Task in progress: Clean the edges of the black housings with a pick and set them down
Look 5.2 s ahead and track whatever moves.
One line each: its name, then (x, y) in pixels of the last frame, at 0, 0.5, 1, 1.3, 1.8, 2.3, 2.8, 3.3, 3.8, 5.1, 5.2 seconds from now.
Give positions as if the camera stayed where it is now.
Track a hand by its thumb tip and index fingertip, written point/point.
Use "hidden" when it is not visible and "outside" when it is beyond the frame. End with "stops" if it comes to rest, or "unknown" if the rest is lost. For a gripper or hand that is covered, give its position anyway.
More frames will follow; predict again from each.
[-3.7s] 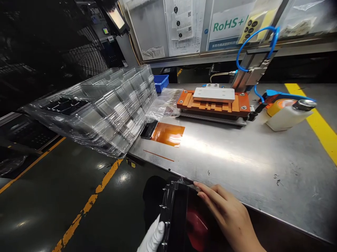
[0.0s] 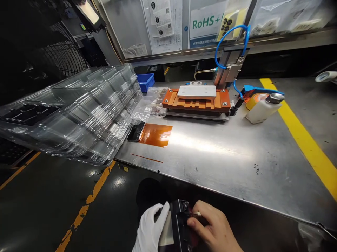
black rectangular housing: (176, 227) (174, 223) (173, 224) (174, 225) (167, 217) (166, 216) (159, 209) (145, 216) (146, 215) (147, 218) (146, 218)
slim metal pick: (196, 214) (191, 211) (197, 198) (197, 201) (193, 206) (189, 210) (185, 214) (184, 233) (187, 241) (187, 235) (186, 237)
left hand: (164, 227)/(164, 205) (169, 234)/(164, 201) (166, 235)/(163, 202) (163, 235)/(163, 201) (158, 223)/(155, 198) (159, 225)/(156, 199) (148, 221)/(155, 193) (144, 218)/(159, 195) (144, 217)/(162, 194) (143, 228)/(163, 198) (144, 228)/(163, 198)
right hand: (188, 218)/(199, 227) (193, 212)/(190, 223) (191, 202)/(188, 201) (189, 206)/(187, 206) unknown

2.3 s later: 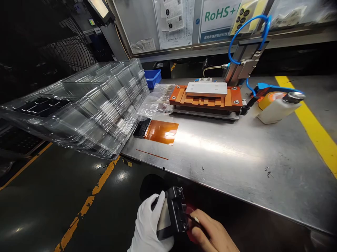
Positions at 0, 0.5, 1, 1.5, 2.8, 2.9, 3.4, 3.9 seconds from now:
black rectangular housing: (171, 212) (164, 205) (149, 211) (151, 210) (151, 212) (151, 212) (155, 209) (149, 213)
slim metal pick: (194, 207) (190, 211) (188, 230) (191, 238) (191, 232) (190, 233) (198, 227) hidden
left hand: (164, 220)/(161, 195) (153, 215)/(160, 189) (148, 212)/(164, 191) (148, 211)/(167, 190) (148, 222)/(168, 194) (148, 221)/(168, 194) (150, 221)/(162, 190) (147, 229)/(157, 223)

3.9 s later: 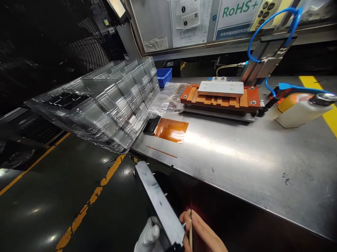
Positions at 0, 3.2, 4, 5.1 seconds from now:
black rectangular housing: (158, 206) hidden (166, 201) (138, 210)
slim metal pick: hidden (195, 203) (190, 218) hidden

